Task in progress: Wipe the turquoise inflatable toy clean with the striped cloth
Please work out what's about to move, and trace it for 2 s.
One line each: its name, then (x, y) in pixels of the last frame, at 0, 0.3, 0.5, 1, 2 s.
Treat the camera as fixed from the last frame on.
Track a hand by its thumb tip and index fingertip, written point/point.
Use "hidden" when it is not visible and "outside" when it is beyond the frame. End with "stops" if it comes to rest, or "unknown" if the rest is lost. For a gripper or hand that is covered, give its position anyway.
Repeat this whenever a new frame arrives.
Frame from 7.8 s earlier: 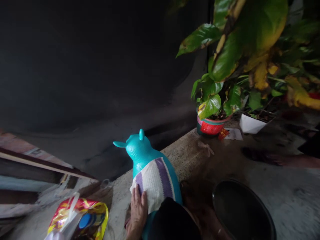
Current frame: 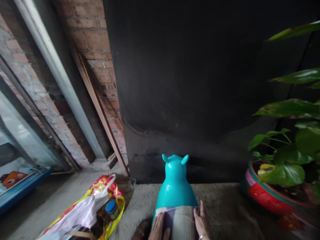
white and purple striped cloth: (179, 223) (178, 220) (179, 221) (177, 233) (175, 224)
left hand: (165, 230)/(164, 213) (161, 212)/(164, 204) (160, 209)/(163, 201) (158, 216)/(162, 214) outside/(154, 233)
right hand: (193, 204)/(196, 202) (192, 207)/(191, 210) (193, 210)/(191, 212) (194, 217)/(191, 219) (192, 230)/(188, 226)

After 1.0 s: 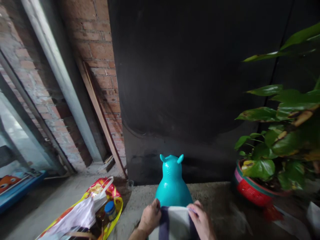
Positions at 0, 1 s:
white and purple striped cloth: (174, 223) (172, 217)
left hand: (156, 211)/(161, 209) (149, 234)/(153, 228)
right hand: (189, 207)/(186, 210) (188, 220)/(184, 218)

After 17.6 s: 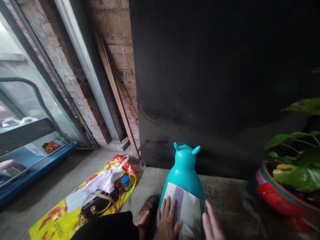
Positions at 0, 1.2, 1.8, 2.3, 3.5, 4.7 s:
white and purple striped cloth: (184, 210) (182, 199) (182, 188) (182, 196) (182, 197) (180, 192)
left hand: (179, 222)/(173, 201) (175, 209)/(171, 194) (174, 192)/(170, 182) (174, 200)/(169, 189) (174, 199)/(170, 188) (173, 192)/(167, 185)
right hand: (206, 218)/(204, 205) (184, 213)/(185, 203) (180, 197)/(182, 188) unknown

